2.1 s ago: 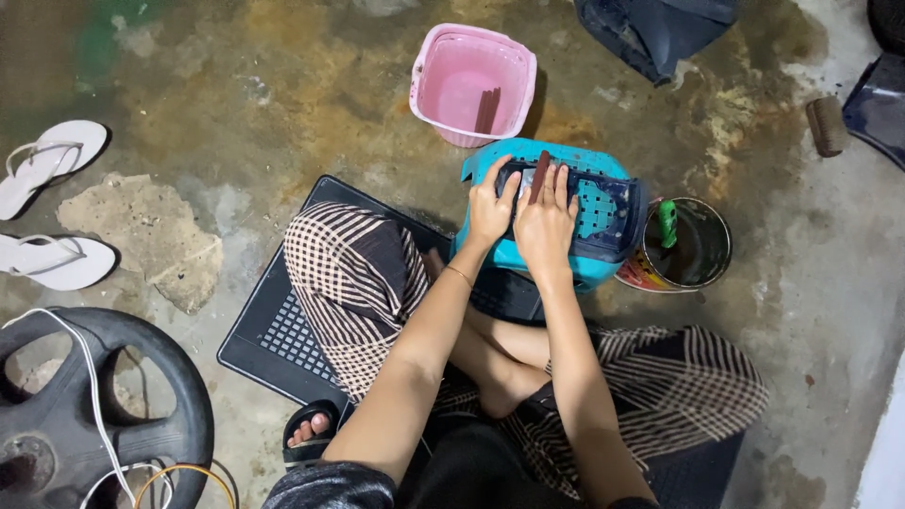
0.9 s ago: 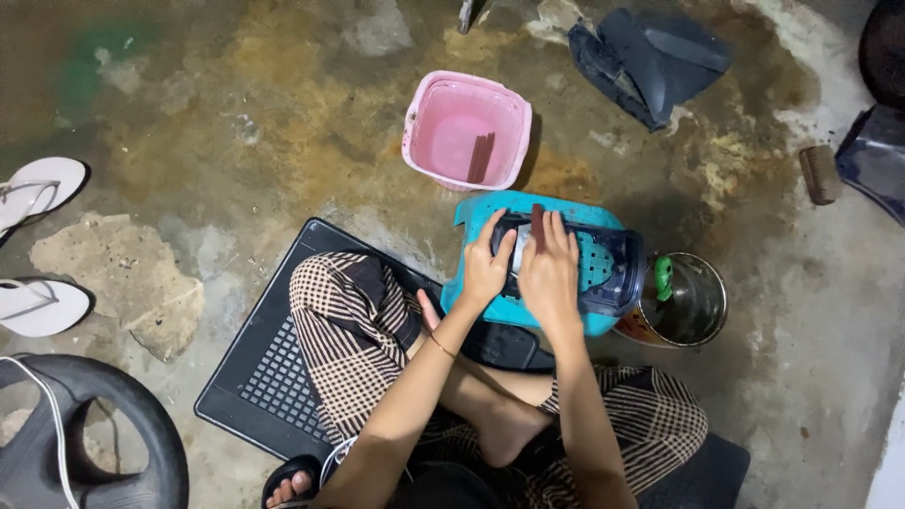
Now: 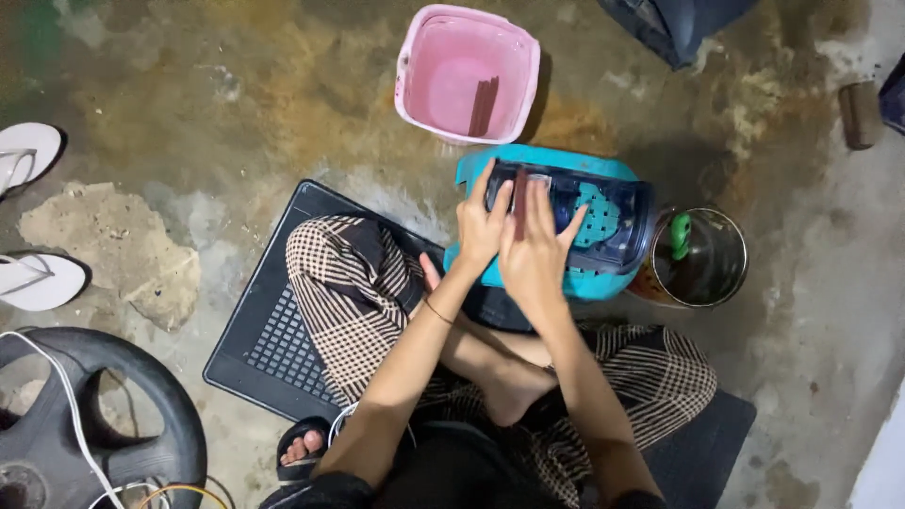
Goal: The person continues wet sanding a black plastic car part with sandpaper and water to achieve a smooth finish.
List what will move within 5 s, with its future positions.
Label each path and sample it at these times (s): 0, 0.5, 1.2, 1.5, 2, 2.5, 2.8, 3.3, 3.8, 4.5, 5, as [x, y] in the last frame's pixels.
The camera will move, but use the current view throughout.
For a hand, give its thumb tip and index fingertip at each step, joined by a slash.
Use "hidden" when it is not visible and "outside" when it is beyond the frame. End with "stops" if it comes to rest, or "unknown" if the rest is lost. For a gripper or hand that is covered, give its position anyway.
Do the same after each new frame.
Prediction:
dark translucent plastic car part: [571, 216] [568, 211] [566, 193] [580, 191] [572, 212] [570, 216] [574, 218] [573, 215] [570, 205] [582, 243] [584, 235]
folded reddish-brown sandpaper: [520, 202] [530, 199] [530, 180] [525, 196] [533, 210] [532, 197] [525, 210] [533, 193] [530, 206] [549, 214] [542, 204]
left hand: [509, 184]/[494, 157] [498, 180]/[489, 153] [487, 175]/[479, 150] [502, 169]/[494, 144] [500, 183]/[493, 158] [501, 186]/[493, 161] [502, 187]/[495, 161] [503, 186]/[495, 160] [498, 184]/[489, 155] [508, 195]/[507, 170] [510, 197]/[509, 170]
right hand: [513, 209]/[527, 178] [519, 211]/[528, 180] [523, 192]/[533, 162] [519, 205]/[532, 170] [530, 216]/[543, 180] [519, 209]/[533, 179] [509, 219]/[528, 194] [516, 205]/[529, 189] [519, 211]/[525, 197] [536, 231]/[544, 200] [525, 222]/[536, 205]

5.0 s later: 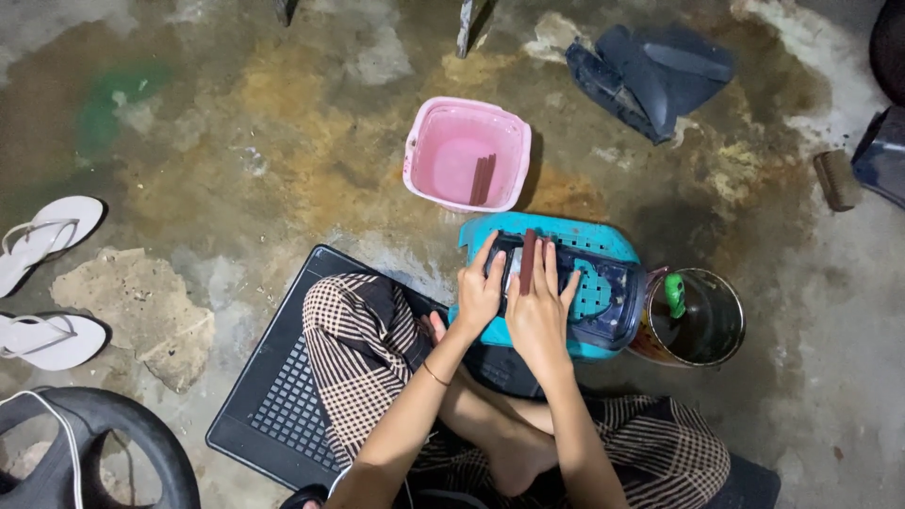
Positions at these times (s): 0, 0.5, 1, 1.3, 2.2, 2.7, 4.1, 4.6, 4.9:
folded reddish-brown sandpaper: [527, 262] [518, 276] [513, 274] [518, 271] [509, 271] [543, 251] [543, 255] [535, 261] [543, 248]
right hand: [512, 278]/[523, 263] [498, 287]/[516, 267] [498, 279]/[515, 263] [500, 280]/[517, 261] [500, 279]/[512, 263] [525, 259]/[534, 248] [524, 267]/[531, 254] [521, 270]/[527, 260] [527, 256]/[534, 247]

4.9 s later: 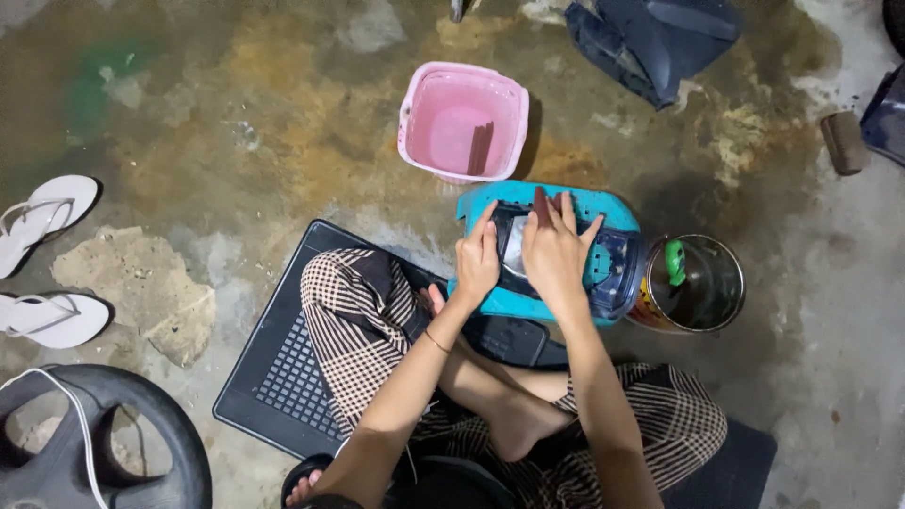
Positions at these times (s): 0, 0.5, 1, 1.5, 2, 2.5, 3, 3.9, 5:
folded reddish-brown sandpaper: [542, 208] [517, 219] [549, 211] [519, 225] [541, 217] [509, 236] [542, 205] [514, 230] [512, 231]
right hand: [525, 216]/[533, 207] [511, 225]/[517, 216] [536, 216]/[540, 205] [517, 229]/[517, 221] [529, 226]/[537, 220] [499, 246]/[512, 230] [527, 219]/[538, 204] [510, 233]/[515, 223] [504, 235]/[513, 223]

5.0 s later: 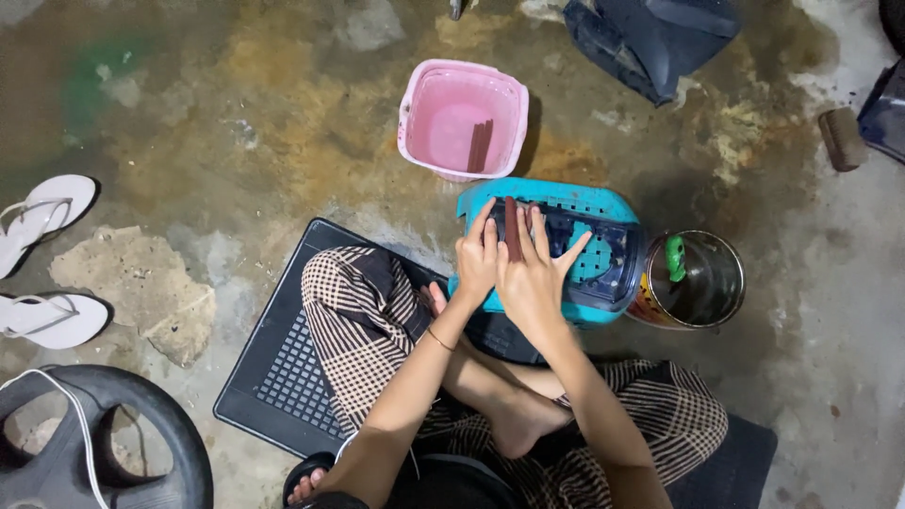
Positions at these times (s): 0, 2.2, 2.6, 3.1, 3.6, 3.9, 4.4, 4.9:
folded reddish-brown sandpaper: [512, 228] [536, 220] [540, 217] [538, 214] [528, 215] [537, 203] [516, 212] [538, 205]
right hand: [504, 232]/[513, 220] [519, 236]/[535, 203] [538, 230]/[541, 219] [528, 234]/[536, 212] [517, 229]/[522, 219] [524, 212]/[530, 209] [516, 218]/[519, 209] [528, 208]/[536, 199]

